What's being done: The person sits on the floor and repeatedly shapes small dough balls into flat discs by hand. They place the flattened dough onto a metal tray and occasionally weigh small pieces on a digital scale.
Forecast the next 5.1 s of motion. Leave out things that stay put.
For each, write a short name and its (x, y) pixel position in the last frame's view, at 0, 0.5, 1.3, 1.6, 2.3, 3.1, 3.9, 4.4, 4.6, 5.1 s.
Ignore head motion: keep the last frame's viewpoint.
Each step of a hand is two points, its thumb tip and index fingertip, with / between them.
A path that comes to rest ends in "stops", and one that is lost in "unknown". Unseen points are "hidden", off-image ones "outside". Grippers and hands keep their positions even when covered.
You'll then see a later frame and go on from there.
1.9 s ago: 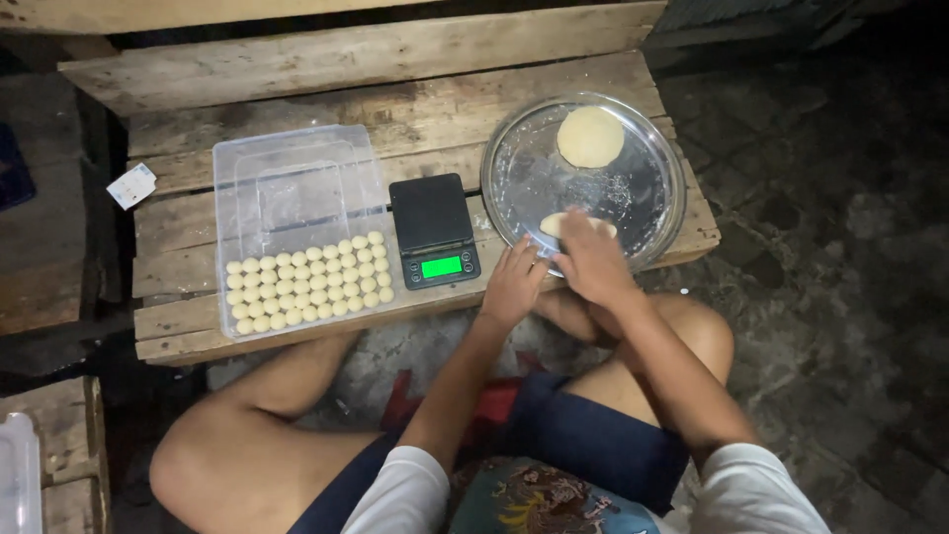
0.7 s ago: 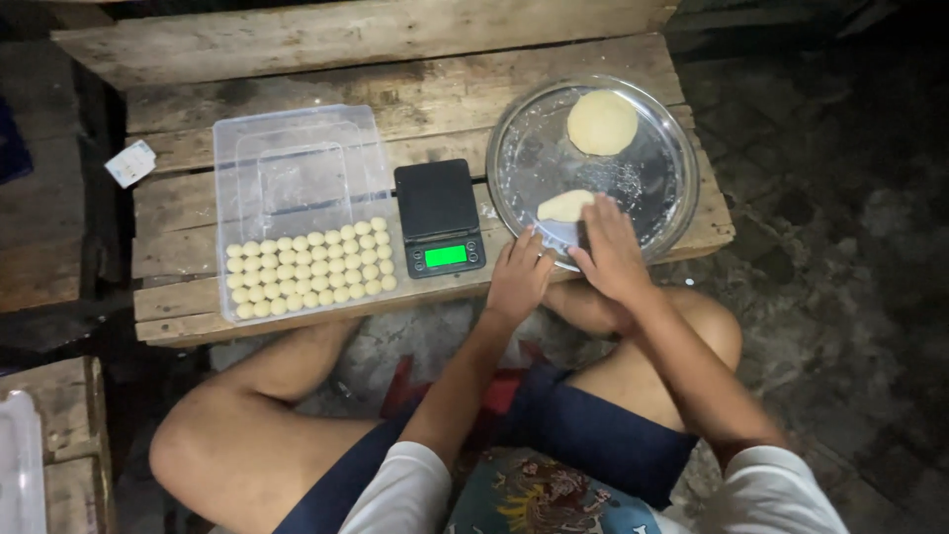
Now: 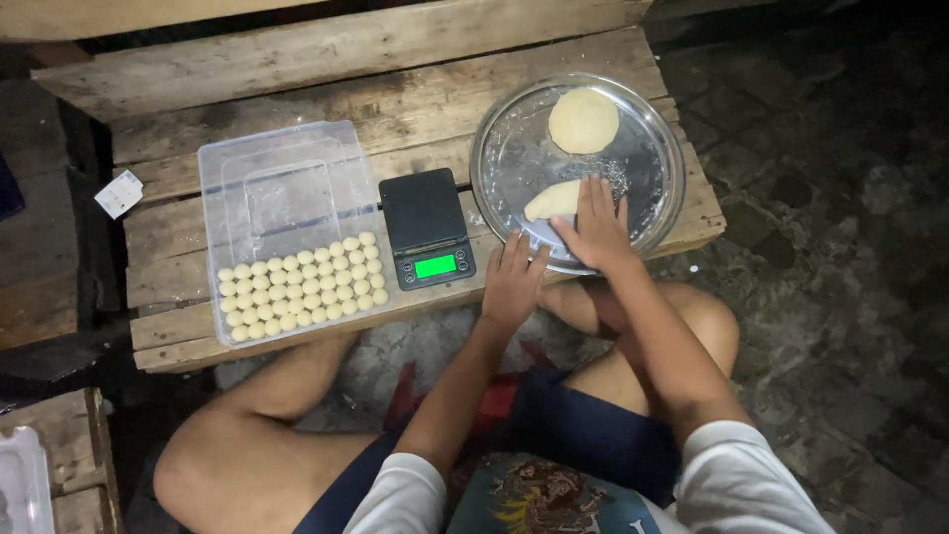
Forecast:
smaller lump of pale dough: (562, 200) (555, 200) (556, 206) (560, 225) (544, 201) (549, 210) (568, 220) stops
right hand: (551, 217)/(584, 182) (527, 235)/(530, 195) (524, 244)/(534, 202) (536, 282)/(545, 240) (515, 211)/(537, 167) (554, 232)/(568, 208) (538, 241)/(585, 186) (604, 166)/(591, 176) (585, 154)/(579, 195) (615, 150)/(613, 129)

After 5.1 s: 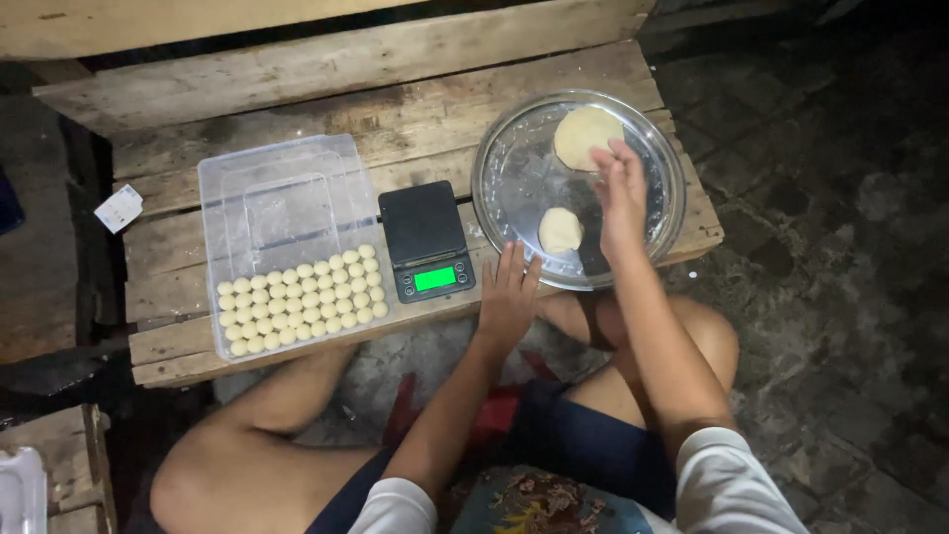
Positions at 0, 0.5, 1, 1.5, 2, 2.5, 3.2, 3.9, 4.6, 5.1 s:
smaller lump of pale dough: (559, 231) (559, 234) (553, 240) (567, 220) (571, 226) (560, 225) (579, 215) (557, 213) (555, 213) (547, 214)
left hand: (536, 283)/(539, 258) (537, 283)/(540, 260) (538, 286)/(542, 259) (552, 204)/(544, 209) (577, 218)/(566, 225) (558, 200)/(546, 210) (586, 187)/(574, 190) (549, 251)/(555, 210) (549, 259)/(560, 212) (546, 279)/(547, 235)
right hand: (612, 166)/(609, 145) (577, 182)/(566, 175) (546, 244)/(561, 223) (577, 211)/(572, 196) (587, 183)/(579, 202) (578, 200)/(579, 181) (605, 197)/(595, 214) (553, 260)/(558, 223) (575, 223)/(571, 198) (540, 231)/(542, 193)

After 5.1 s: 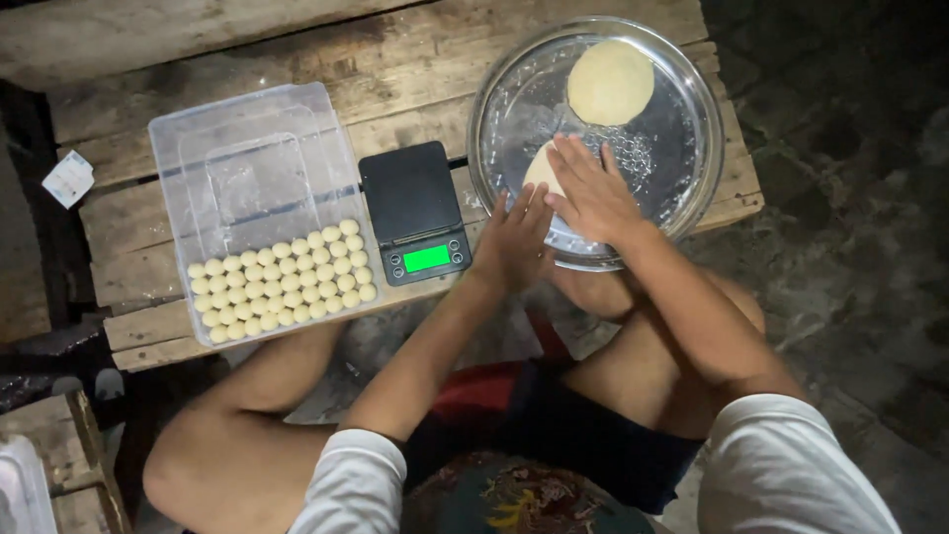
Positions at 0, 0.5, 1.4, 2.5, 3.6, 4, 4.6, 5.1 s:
smaller lump of pale dough: (552, 177) (557, 179) (572, 184) (554, 173) (550, 169) (550, 171) (547, 186) (547, 186)
small dough piece: hidden hidden hidden hidden (609, 219) (640, 201) (503, 243) (419, 196)
left hand: (549, 252)/(552, 201) (539, 255)/(544, 206) (587, 159)/(590, 121) (569, 185)/(579, 136) (597, 186)/(600, 146) (599, 181)/(601, 147) (497, 240)/(497, 236) (417, 193)/(413, 194)
right hand: (543, 199)/(546, 150) (551, 216)/(567, 138) (588, 225)/(583, 215) (576, 203)/(584, 196) (611, 223)/(610, 212) (644, 209)/(643, 192) (529, 262)/(555, 215) (587, 235)/(626, 198)

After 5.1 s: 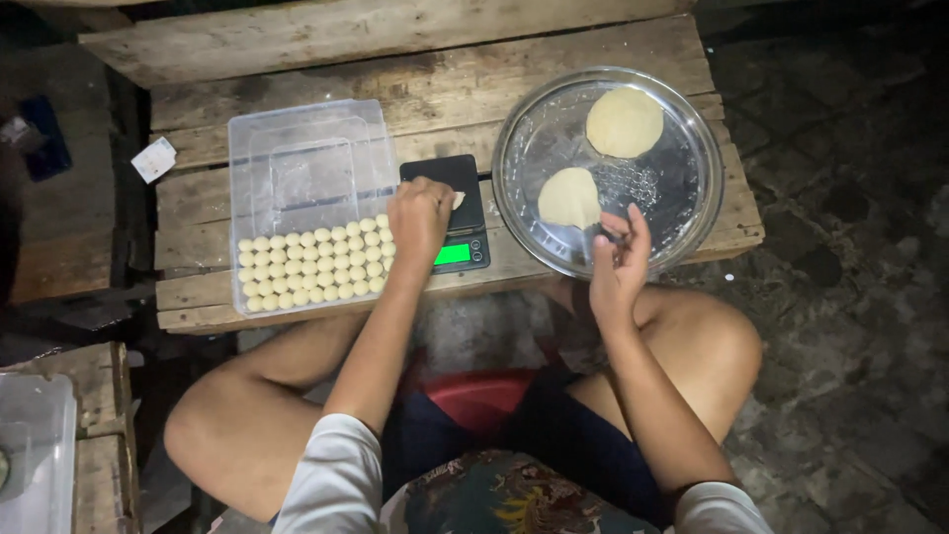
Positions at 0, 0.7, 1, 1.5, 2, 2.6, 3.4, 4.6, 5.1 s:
tiny dough scrap: hidden hidden hidden hidden hidden (599, 215) (633, 199) (428, 194) hidden
left hand: (452, 197)/(449, 197) (458, 276)/(452, 284) (473, 349)/(468, 356) (472, 351)/(468, 353) (533, 346)/(540, 335) (576, 241)/(597, 197) (580, 242)/(603, 197) (483, 373)/(494, 350) (499, 387)/(496, 364)
right hand: (600, 238)/(636, 208) (632, 265)/(680, 340) (649, 274)/(585, 321) (620, 281)/(631, 213) (582, 215)/(598, 210) (600, 212)/(601, 216) (652, 201)/(635, 199) (432, 193)/(443, 195) (546, 223)/(555, 223)

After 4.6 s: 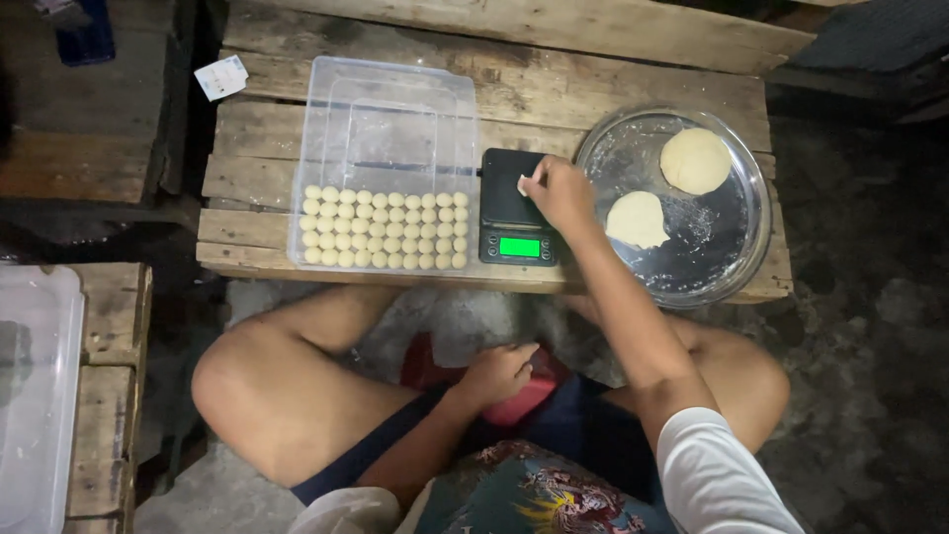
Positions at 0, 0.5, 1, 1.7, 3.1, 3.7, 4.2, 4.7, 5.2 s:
left hand: (531, 367)/(540, 348) (531, 384)/(528, 362) (532, 380)/(528, 364) (524, 195)/(543, 182) (600, 370)/(608, 333) (579, 385)/(601, 330) (559, 368)/(570, 319) (576, 328)/(589, 332) (544, 381)/(557, 338)
right hand: (528, 182)/(538, 187) (637, 236)/(647, 238) (657, 288)/(667, 293) (668, 287)/(663, 286) (628, 399)/(657, 302) (585, 420)/(624, 328) (542, 416)/(578, 353) (562, 366)/(610, 323) (545, 404)/(569, 344)

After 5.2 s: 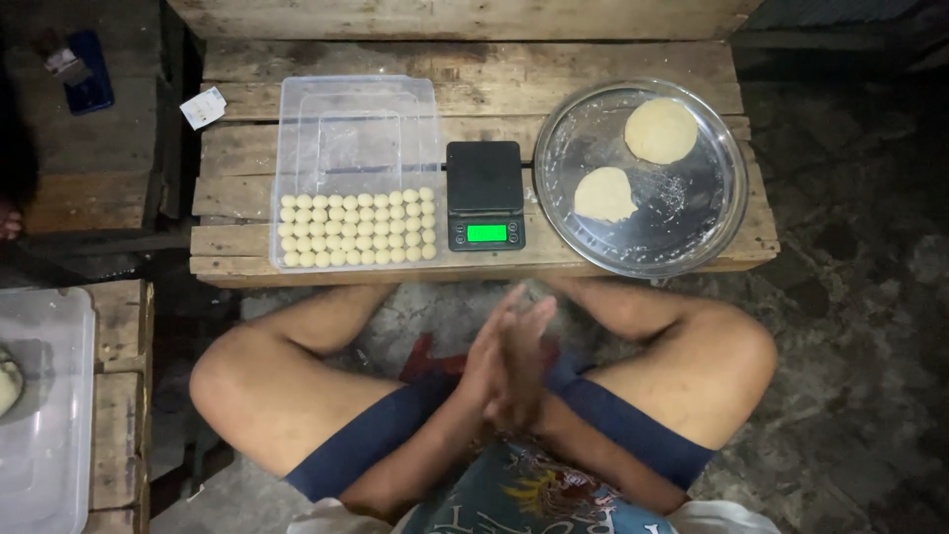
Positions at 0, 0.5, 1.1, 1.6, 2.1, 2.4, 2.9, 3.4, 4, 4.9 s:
small dough piece: hidden hidden hidden (445, 315) (381, 169) (418, 160) (427, 179) stops
left hand: (499, 356)/(510, 314) (509, 324)/(519, 307) (502, 301)/(508, 317) (427, 297)/(453, 298) (386, 170)/(377, 161) (426, 165)/(423, 159) (431, 181)/(430, 179) (443, 238)/(430, 207) (604, 235)/(619, 197) (626, 245)/(629, 185)
right hand: (497, 377)/(516, 316) (503, 361)/(511, 308) (517, 329)/(542, 258) (588, 319)/(610, 261) (623, 305)/(642, 249) (615, 294)/(630, 244) (602, 288)/(611, 242) (662, 265)/(681, 233) (615, 203)/(633, 201) (627, 213)/(628, 210)

